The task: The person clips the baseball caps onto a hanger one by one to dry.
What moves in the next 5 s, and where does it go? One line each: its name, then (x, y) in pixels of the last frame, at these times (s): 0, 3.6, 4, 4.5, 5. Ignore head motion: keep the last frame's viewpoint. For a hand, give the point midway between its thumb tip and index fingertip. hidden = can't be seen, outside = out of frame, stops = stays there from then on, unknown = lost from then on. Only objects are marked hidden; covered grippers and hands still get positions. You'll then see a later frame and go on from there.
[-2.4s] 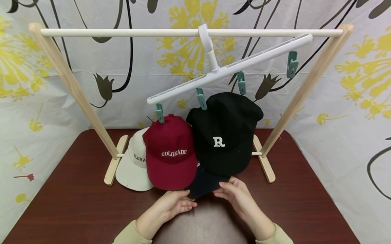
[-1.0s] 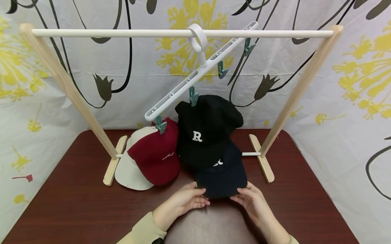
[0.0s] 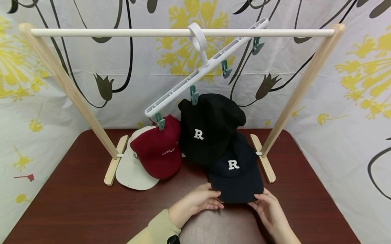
navy baseball cap with white R: (235, 169) (262, 158) (266, 157) (269, 157) (273, 159)
left hand: (224, 191) (243, 180) (246, 179) (248, 180) (250, 183)
right hand: (257, 190) (284, 173) (289, 171) (292, 171) (297, 171)

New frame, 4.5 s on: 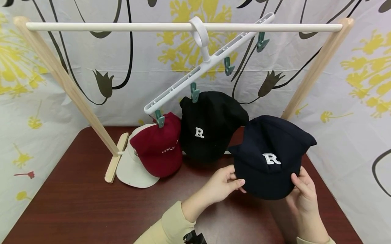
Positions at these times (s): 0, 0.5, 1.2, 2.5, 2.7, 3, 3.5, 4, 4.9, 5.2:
navy baseball cap with white R: (271, 157) (275, 159) (280, 157) (266, 130) (265, 127) (264, 124) (267, 120) (270, 111) stops
left hand: (250, 180) (252, 182) (255, 181) (244, 155) (244, 152) (244, 149) (246, 146) (250, 140) (242, 137) (237, 124)
right hand: (295, 171) (301, 171) (304, 170) (289, 143) (288, 140) (289, 136) (293, 131) (297, 121) (297, 119) (300, 119)

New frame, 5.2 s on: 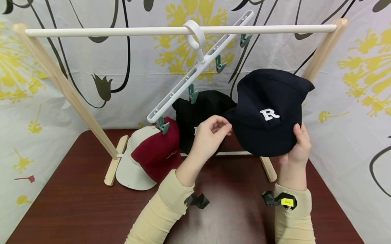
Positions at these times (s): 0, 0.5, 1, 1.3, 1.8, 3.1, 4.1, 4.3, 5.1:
navy baseball cap with white R: (269, 113) (272, 112) (271, 113) (271, 113) (268, 113) (265, 117) (265, 124) stops
white hanger with green clips: (202, 65) (202, 65) (202, 65) (202, 65) (202, 65) (205, 67) (208, 69) stops
left hand: (234, 125) (228, 103) (223, 83) (221, 75) (222, 67) (231, 66) (234, 70) (235, 73) (234, 76)
right hand: (297, 119) (300, 121) (298, 120) (298, 120) (296, 120) (292, 123) (293, 130) (294, 131) (293, 134)

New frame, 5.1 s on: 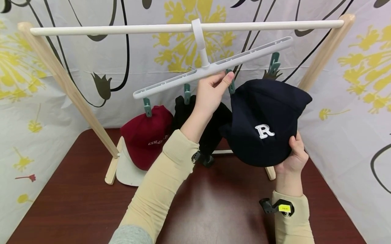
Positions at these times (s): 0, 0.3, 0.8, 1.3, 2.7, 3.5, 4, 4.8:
navy baseball cap with white R: (265, 123) (265, 124) (265, 124) (265, 124) (241, 122) stops
white hanger with green clips: (208, 69) (207, 70) (206, 71) (207, 72) (203, 70) (200, 69) stops
left hand: (234, 73) (235, 75) (233, 76) (234, 79) (225, 81) (212, 94) (201, 105) (185, 117)
right hand: (293, 132) (294, 133) (296, 136) (294, 136) (277, 140) (275, 140) (275, 141) (273, 143)

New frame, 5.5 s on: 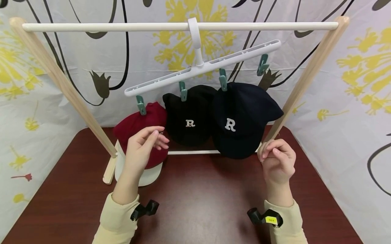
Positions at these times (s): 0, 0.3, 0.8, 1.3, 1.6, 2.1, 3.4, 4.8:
white baseball cap: (148, 175) (148, 175) (148, 175) (148, 175) (148, 175) (148, 175) (148, 175) (136, 174)
left hand: (164, 131) (151, 137) (130, 143) (115, 146) (109, 146) (110, 152) (118, 158) (123, 160)
right hand: (274, 150) (260, 154) (235, 161) (213, 167) (204, 168) (191, 170) (172, 172) (171, 168)

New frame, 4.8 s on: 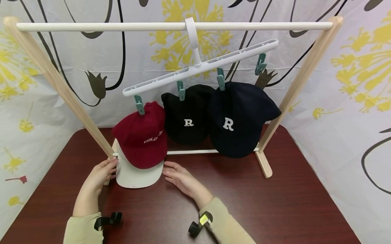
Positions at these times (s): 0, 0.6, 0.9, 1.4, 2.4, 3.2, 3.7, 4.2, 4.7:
white baseball cap: (134, 173) (134, 173) (135, 170) (133, 169) (128, 172) (122, 171) (114, 169) (106, 170) (96, 169)
left hand: (120, 160) (118, 162) (119, 163) (123, 166) (121, 174) (112, 173) (108, 172) (101, 168) (89, 166)
right hand: (169, 167) (170, 168) (169, 170) (169, 170) (168, 173) (157, 184) (151, 191) (144, 194) (138, 197)

